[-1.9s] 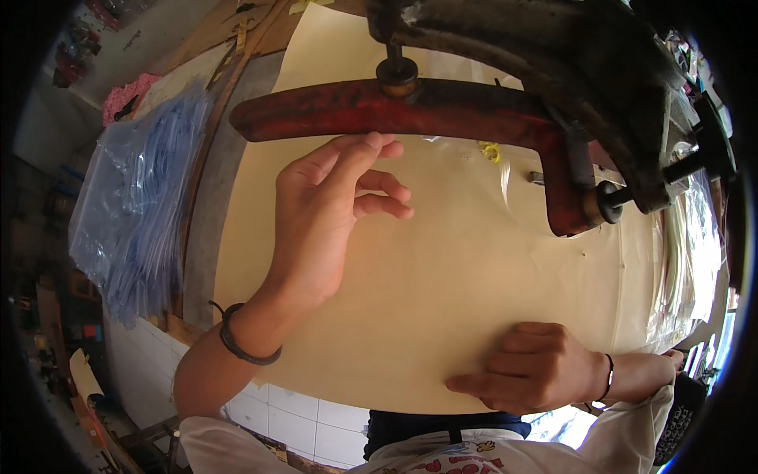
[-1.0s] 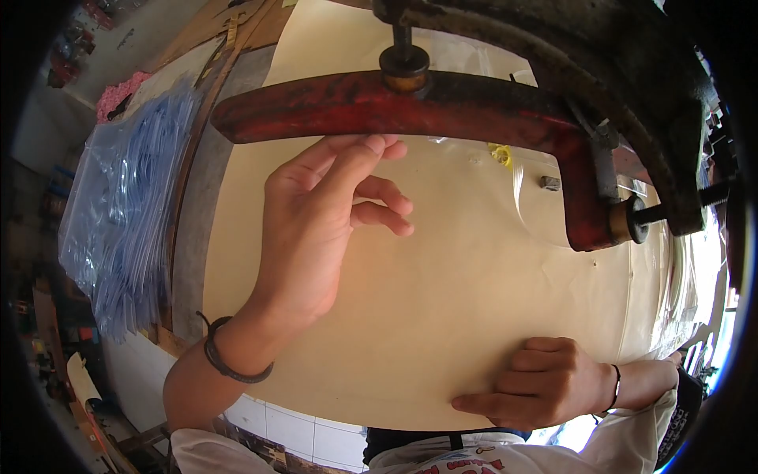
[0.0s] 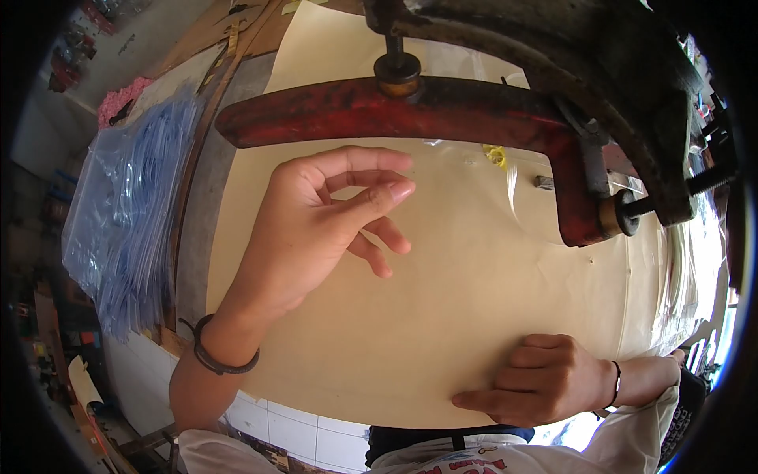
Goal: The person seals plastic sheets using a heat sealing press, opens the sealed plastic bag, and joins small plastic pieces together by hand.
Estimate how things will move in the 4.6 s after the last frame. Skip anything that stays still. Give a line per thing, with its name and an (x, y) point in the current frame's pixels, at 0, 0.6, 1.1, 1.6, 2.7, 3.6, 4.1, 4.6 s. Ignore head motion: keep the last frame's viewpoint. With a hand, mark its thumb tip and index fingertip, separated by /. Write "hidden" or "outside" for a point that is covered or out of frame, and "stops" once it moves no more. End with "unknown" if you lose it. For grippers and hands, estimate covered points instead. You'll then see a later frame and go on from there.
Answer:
left hand: (402, 183)/(403, 163) (379, 223)/(412, 188) (389, 169)/(406, 163) (366, 161)/(387, 145) (372, 143)/(386, 143) (357, 149)/(387, 144) (327, 160)/(377, 145) (411, 173)/(429, 184)

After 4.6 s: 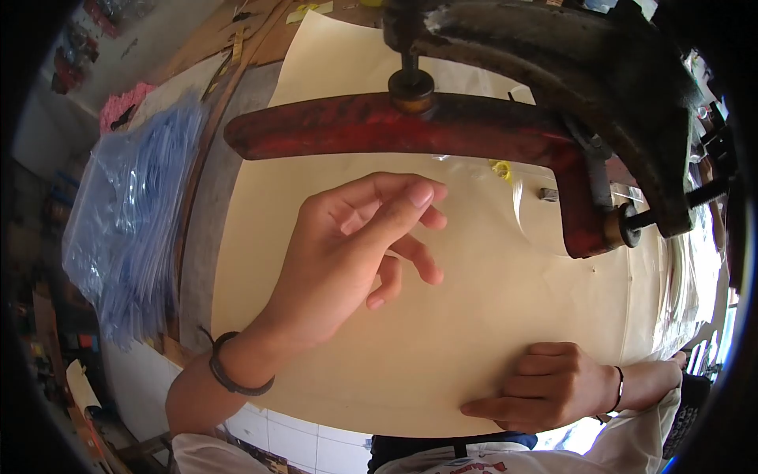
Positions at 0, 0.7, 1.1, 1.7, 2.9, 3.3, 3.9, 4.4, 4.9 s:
stack of small bluish clear plastic pieces: hidden hidden (622, 249) (622, 249) (622, 249) (622, 249) (622, 270) (665, 281) (645, 295)
left hand: (421, 189)/(436, 199) (409, 199)/(450, 220) (445, 456)/(471, 450) (459, 462)/outside (443, 236)/(450, 191) unknown
right hand: (501, 410)/(471, 401) (500, 414)/(470, 402) (505, 408)/(469, 401) (511, 407)/(473, 399) (508, 415)/(493, 410) (609, 291)/(624, 244) (621, 291)/(624, 265) (663, 299)/(671, 276) (641, 315)/(647, 291)

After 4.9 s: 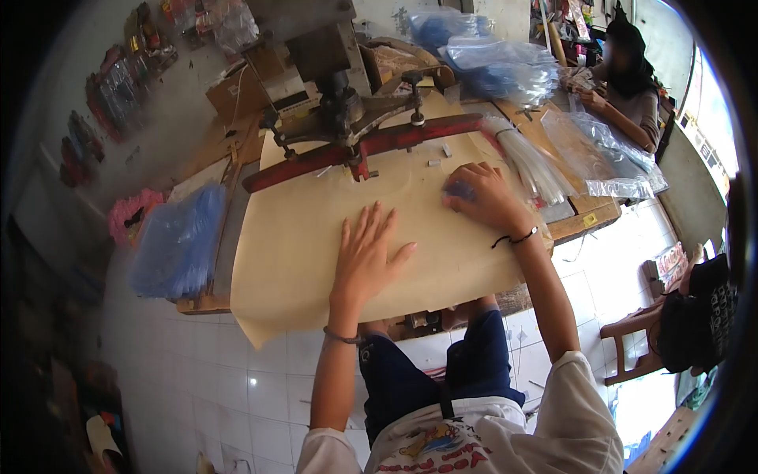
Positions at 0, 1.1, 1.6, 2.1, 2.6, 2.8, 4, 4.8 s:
stack of small bluish clear plastic pieces: (459, 190) (450, 170) stops
left hand: (410, 246)/(388, 210) (428, 258)/(406, 249) (429, 260)/(424, 246) (422, 244)/(408, 244) (426, 247)/(407, 245) (430, 250)/(405, 244) stops
right hand: (451, 198)/(454, 186) (426, 220)/(416, 202) (425, 221)/(414, 203) (431, 209)/(416, 209) (433, 210)/(420, 211) stops

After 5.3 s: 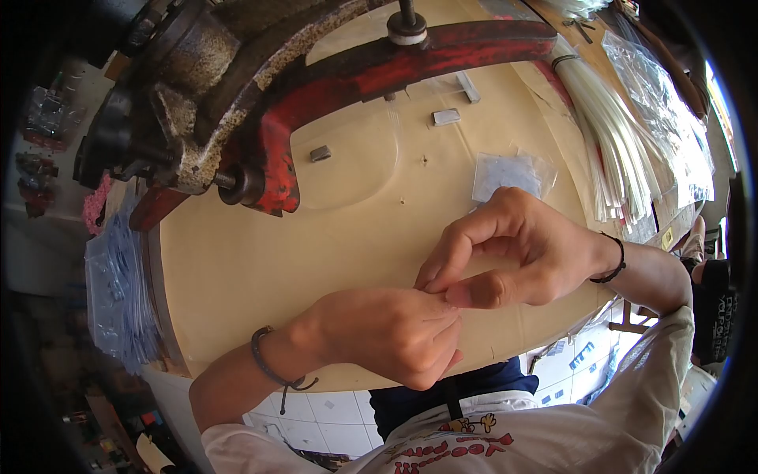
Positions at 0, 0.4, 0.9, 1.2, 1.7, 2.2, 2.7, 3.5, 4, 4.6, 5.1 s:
stack of small bluish clear plastic pieces: (507, 177) (507, 177) (507, 177) (507, 177) (507, 177) (507, 177) (507, 177) (507, 177) (507, 177) (516, 200) (522, 203)
left hand: (447, 336)/(407, 331) (453, 338)/(409, 331) (445, 336)/(410, 332) (444, 334)/(410, 332) (462, 344)/(416, 321) (463, 357)/(406, 330) (463, 349)/(412, 328) (475, 364)/(477, 339) (431, 394)/(423, 372) (398, 297)/(396, 247) (270, 345)/(242, 301)
right hand: (464, 295)/(437, 294) (469, 301)/(443, 294) (467, 304)/(444, 295) (466, 307)/(444, 296) (459, 281)/(429, 255) (452, 282)/(432, 261) (450, 292)/(431, 270) (452, 303)/(431, 276) (447, 289)/(442, 280) (471, 199)/(483, 195) (518, 225)/(516, 166)

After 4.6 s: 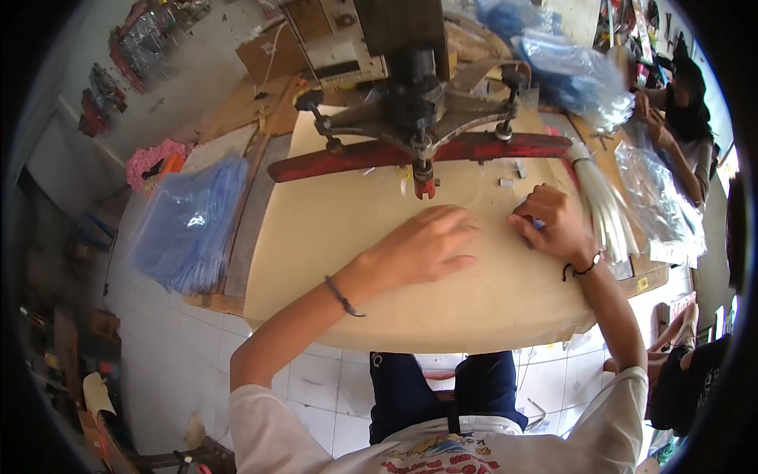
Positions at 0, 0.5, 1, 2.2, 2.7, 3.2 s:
stack of small bluish clear plastic pieces: (535, 222) (535, 221) (538, 209) (423, 368) (448, 382) (448, 387)
left hand: (467, 264)/(472, 236) (364, 287)/(358, 249) (383, 311)/(384, 296) (416, 368)/(427, 329) (450, 403)/(440, 326) (442, 404)/(434, 325)
right hand: (514, 220)/(520, 219) (535, 240)/(538, 211) (542, 239)/(541, 216) (453, 411)/(492, 370) (447, 417)/(444, 370) (454, 411)/(444, 381)

